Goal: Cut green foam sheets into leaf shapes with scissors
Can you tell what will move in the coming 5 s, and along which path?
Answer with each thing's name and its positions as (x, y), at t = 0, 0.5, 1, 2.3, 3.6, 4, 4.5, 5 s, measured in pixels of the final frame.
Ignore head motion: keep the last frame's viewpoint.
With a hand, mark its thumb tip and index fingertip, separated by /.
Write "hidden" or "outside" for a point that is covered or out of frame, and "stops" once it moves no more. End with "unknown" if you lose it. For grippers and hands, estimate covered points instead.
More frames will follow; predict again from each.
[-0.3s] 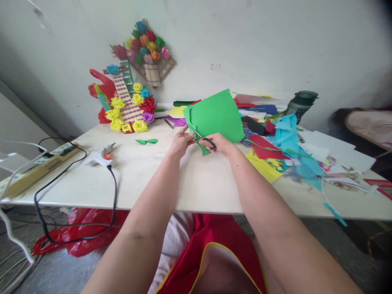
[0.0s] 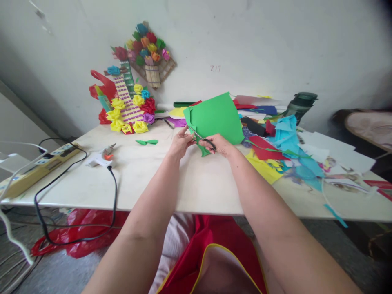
green foam sheet: (215, 119) (210, 122) (211, 123) (208, 128) (209, 130) (208, 131) (218, 136) (218, 136)
left hand: (195, 135)/(191, 124) (196, 137)/(193, 127) (197, 138)/(195, 129) (196, 135)/(194, 130) (197, 140)/(195, 135) (195, 138)/(191, 139) (190, 131)/(188, 135) (195, 134)/(194, 136)
right hand: (198, 143)/(203, 148) (197, 144)/(201, 148) (197, 144)/(204, 148) (197, 144)/(201, 142) (200, 143)/(202, 140) (201, 137)/(206, 137) (204, 145)/(209, 145) (203, 138)/(203, 141)

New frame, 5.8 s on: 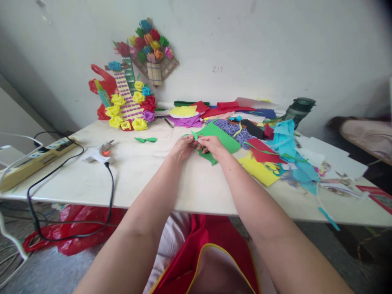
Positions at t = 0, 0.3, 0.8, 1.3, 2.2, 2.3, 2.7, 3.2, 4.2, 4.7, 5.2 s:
left hand: (197, 136)/(195, 139) (198, 136)/(195, 139) (200, 137)/(198, 138) (197, 138)/(193, 138) (199, 135)/(193, 140) (199, 134)/(193, 140) (194, 132)/(191, 136) (191, 131)/(187, 136) (196, 132)/(191, 138) (200, 133)/(195, 138) (205, 140)/(200, 143)
right hand: (197, 141)/(196, 142) (198, 141)/(196, 140) (201, 139)/(198, 139) (199, 139)/(198, 140) (196, 140)/(199, 144) (195, 140)/(199, 144) (192, 140)/(198, 144) (193, 143)/(198, 146) (196, 139)/(198, 143) (197, 139)/(199, 141) (203, 133)/(204, 134)

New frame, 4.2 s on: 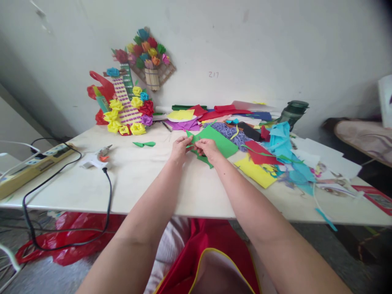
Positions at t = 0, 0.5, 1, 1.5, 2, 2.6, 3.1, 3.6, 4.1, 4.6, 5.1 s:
green foam sheet: (217, 140) (217, 140) (217, 140) (217, 140) (217, 140) (217, 140) (217, 140) (209, 139) (197, 129) (202, 133) (195, 129)
black-handled scissors: (202, 152) (202, 152) (202, 152) (202, 152) (202, 152) (202, 149) (204, 146) (203, 145) (198, 136) (197, 139) (196, 139)
small green foam leaf: (194, 139) (193, 137) (198, 141) (198, 144) (163, 132) (156, 138) (150, 143) stops
left hand: (194, 136)/(189, 141) (197, 137)/(193, 142) (202, 144)/(198, 147) (202, 143)/(198, 147) (163, 137)/(163, 138) (167, 135)/(166, 136) (185, 143)/(183, 142) (187, 145)/(185, 142) (181, 139)/(178, 139) (186, 143)/(186, 141) (182, 139)/(181, 136)
right hand: (194, 143)/(196, 146) (195, 142)/(197, 145) (201, 136)/(202, 137) (206, 132)/(208, 136) (200, 138)/(200, 142) (206, 146)/(206, 145) (207, 153)/(205, 149) (207, 151)/(206, 147) (197, 142)/(199, 135) (193, 135)/(197, 144) (192, 140)/(195, 143)

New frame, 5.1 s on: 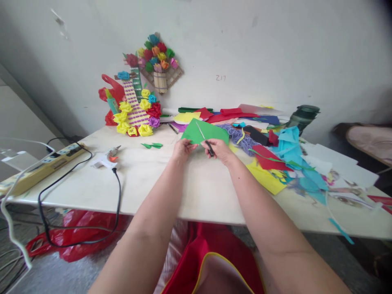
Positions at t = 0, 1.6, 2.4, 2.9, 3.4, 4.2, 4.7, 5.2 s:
black-handled scissors: (207, 143) (214, 152) (204, 148) stops
right hand: (199, 143)/(202, 146) (211, 149)/(214, 156) (200, 145)/(202, 152) (201, 143)/(201, 151) (200, 144)/(202, 151) (198, 147)/(202, 152) (198, 149)/(202, 154) (198, 150)/(203, 154)

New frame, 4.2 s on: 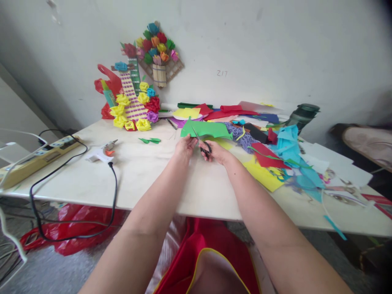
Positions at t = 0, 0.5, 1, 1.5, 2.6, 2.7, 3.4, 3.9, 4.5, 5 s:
right hand: (197, 142)/(201, 148) (197, 144)/(201, 150) (197, 146)/(202, 150) (197, 146)/(202, 150) (191, 150)/(195, 143) (191, 150)/(194, 142) (202, 147)/(207, 151) (202, 147)/(205, 150) (202, 144)/(202, 149) (203, 147)/(208, 152)

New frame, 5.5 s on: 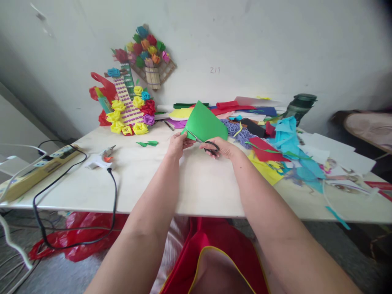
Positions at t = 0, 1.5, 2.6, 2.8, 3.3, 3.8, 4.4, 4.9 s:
green foam sheet: (204, 123) (206, 124) (209, 123) (210, 122) (209, 120) (210, 118) (207, 122) (209, 122)
left hand: (189, 132)/(189, 134) (178, 125)/(186, 135) (196, 136)/(192, 138) (195, 136)/(191, 138) (194, 137)/(190, 138) (193, 138)/(189, 139) (193, 136)/(189, 138) (197, 138)/(194, 140)

